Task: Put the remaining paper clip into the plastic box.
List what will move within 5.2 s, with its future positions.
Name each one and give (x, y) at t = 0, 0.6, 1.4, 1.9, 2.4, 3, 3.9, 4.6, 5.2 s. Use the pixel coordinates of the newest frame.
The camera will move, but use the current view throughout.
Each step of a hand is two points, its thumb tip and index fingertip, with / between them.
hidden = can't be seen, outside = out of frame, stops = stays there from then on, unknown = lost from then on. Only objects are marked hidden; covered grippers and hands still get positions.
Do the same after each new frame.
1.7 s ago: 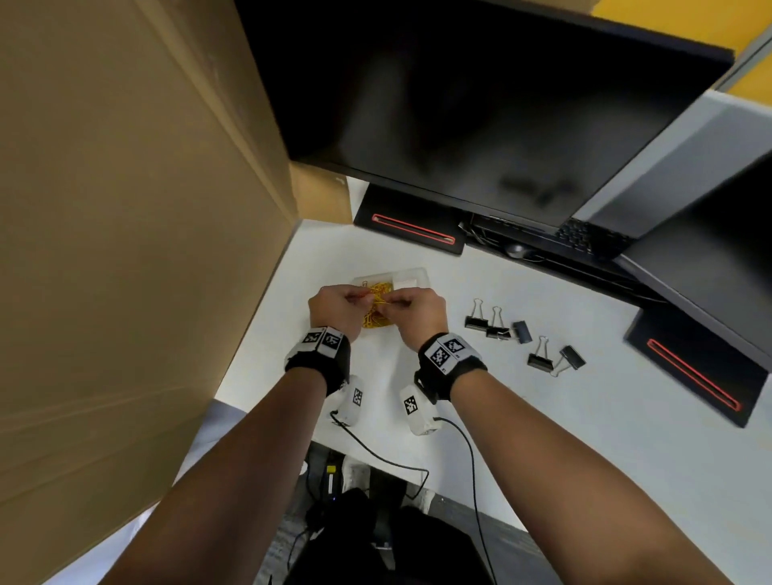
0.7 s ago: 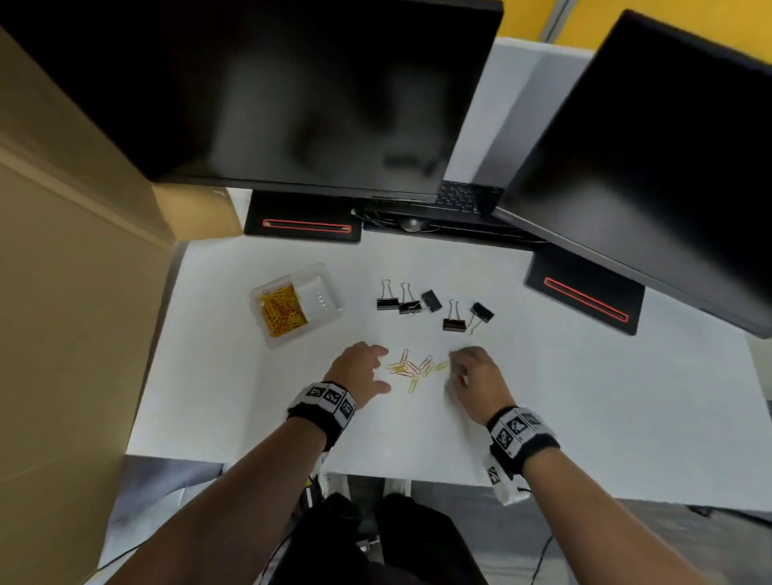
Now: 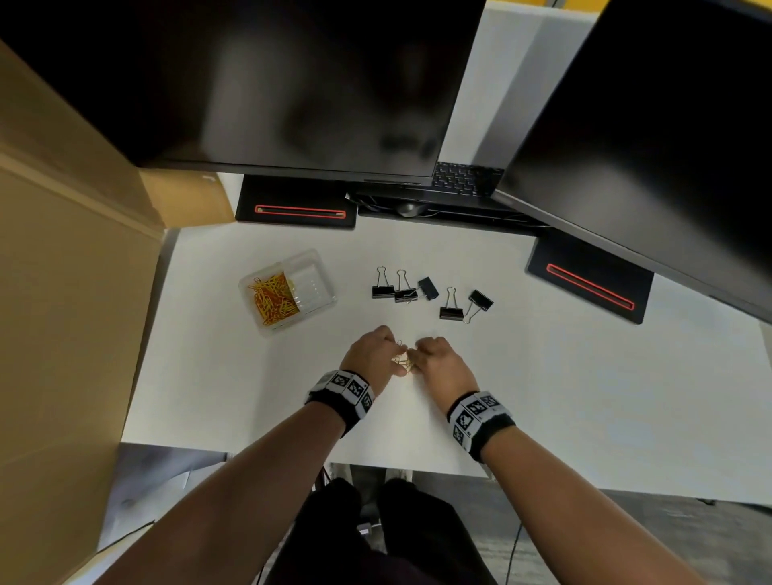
bunch of yellow paper clips: (408, 361) (413, 361) (431, 361) (430, 360) (430, 360) (418, 355) (423, 361) stops
bunch of red and yellow paper clips: (401, 361) (402, 361) (404, 363) (388, 312) (382, 323) (374, 337) hidden (387, 349) (386, 354)
left hand: (403, 367)/(402, 350) (399, 366)/(399, 342) (401, 363)/(396, 361) (381, 327)/(391, 322) (393, 308)/(382, 310) (382, 320)/(391, 327) (400, 335)/(395, 343) (395, 332)/(407, 326) (387, 324)/(387, 340)
right hand: (425, 383)/(416, 371) (436, 373)/(425, 369) (438, 347)/(441, 348) (458, 356)/(454, 347) (446, 338)/(460, 356) (430, 348)/(433, 354) (426, 353)/(437, 353) (449, 356)/(466, 359) (434, 372)/(445, 379)

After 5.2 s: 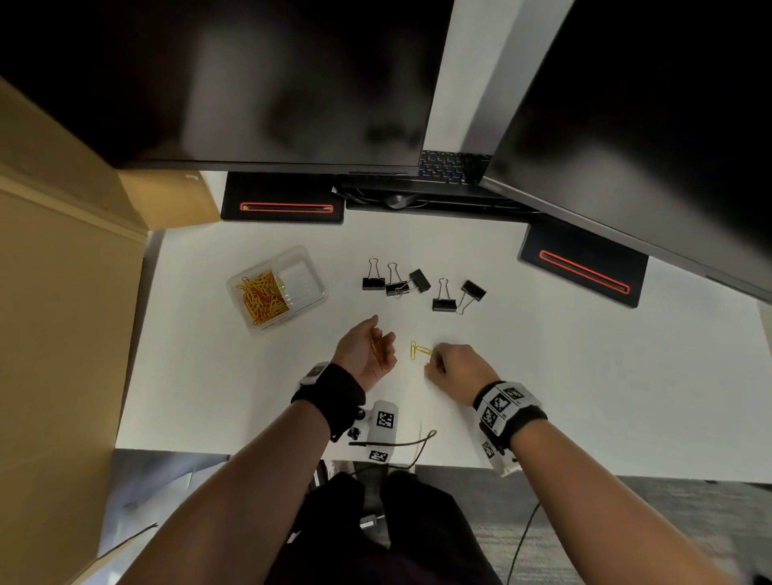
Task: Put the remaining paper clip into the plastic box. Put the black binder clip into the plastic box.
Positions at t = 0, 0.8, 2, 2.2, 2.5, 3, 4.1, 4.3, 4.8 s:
bunch of yellow paper clips: (421, 351) hidden (307, 297) (259, 297) stops
bunch of red and yellow paper clips: (379, 349) hidden (239, 302) (257, 299) stops
black binder clip: (373, 282) (373, 282) (373, 282) (373, 282) (373, 282) hidden (288, 275) (289, 278) (293, 284)
black binder clip: (397, 287) (397, 287) (397, 287) (397, 287) (397, 287) (397, 287) (395, 300) (352, 279) (293, 285)
black binder clip: (419, 280) (419, 280) (419, 280) (419, 280) (419, 280) (419, 280) (400, 302) (366, 276) (300, 281)
left hand: (378, 318)/(379, 334) (412, 343)/(405, 357) (178, 276)/(235, 286) (185, 276)/(226, 291) (219, 275)/(236, 275) (373, 293)/(391, 271) (296, 281)/(297, 270) (294, 283)/(294, 269) (247, 266)/(247, 258)
right hand: (428, 365)/(439, 372) (425, 351)/(428, 349) (304, 243)/(285, 281) (266, 243)/(262, 276) (264, 277)/(259, 281) (433, 303)/(426, 298) (397, 310)/(384, 294) (353, 290)/(344, 271) (288, 295)/(277, 272)

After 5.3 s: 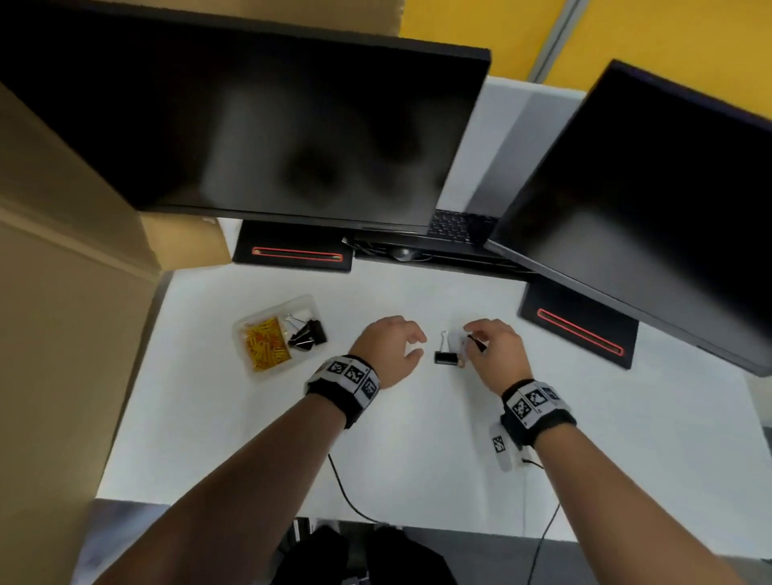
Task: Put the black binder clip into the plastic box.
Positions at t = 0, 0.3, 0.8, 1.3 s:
black binder clip: (446, 357) (448, 356) (427, 339) (298, 322)
black binder clip: (478, 343) (471, 344) (470, 349) (459, 351)
left hand: (418, 350)/(422, 339) (449, 364)/(451, 342) (428, 346)/(426, 334) (299, 328)/(296, 320)
right hand: (468, 341)/(464, 331) (480, 352)/(480, 332) (476, 357)/(478, 356) (476, 361)/(476, 363)

